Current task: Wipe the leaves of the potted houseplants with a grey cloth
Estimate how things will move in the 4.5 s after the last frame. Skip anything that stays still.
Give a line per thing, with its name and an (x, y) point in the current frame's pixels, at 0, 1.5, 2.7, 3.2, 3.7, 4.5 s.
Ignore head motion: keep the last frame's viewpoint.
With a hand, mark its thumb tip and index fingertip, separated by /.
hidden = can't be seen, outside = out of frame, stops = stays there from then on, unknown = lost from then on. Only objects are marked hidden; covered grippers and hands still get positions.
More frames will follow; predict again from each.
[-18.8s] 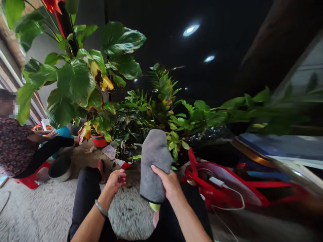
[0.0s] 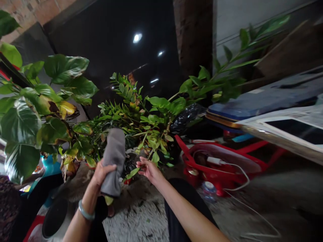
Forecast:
grey cloth: (114, 163) (92, 154) (95, 168) (91, 159) (103, 158) (121, 183)
left hand: (116, 167)/(115, 162) (94, 161)/(91, 157) (94, 168)/(93, 165) (90, 163)/(87, 160) (99, 163)/(98, 155) (122, 180)/(121, 172)
right hand: (140, 160)/(140, 158) (143, 164)/(142, 162) (140, 165)/(140, 164) (140, 165)/(140, 164) (140, 165)/(141, 164) (141, 170)/(142, 167)

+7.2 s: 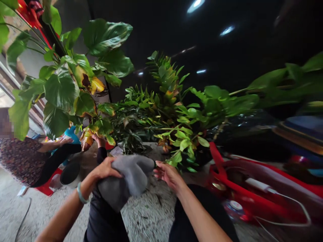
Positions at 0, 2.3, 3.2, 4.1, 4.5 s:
grey cloth: (126, 179) hidden (137, 139) (133, 129) (136, 163)

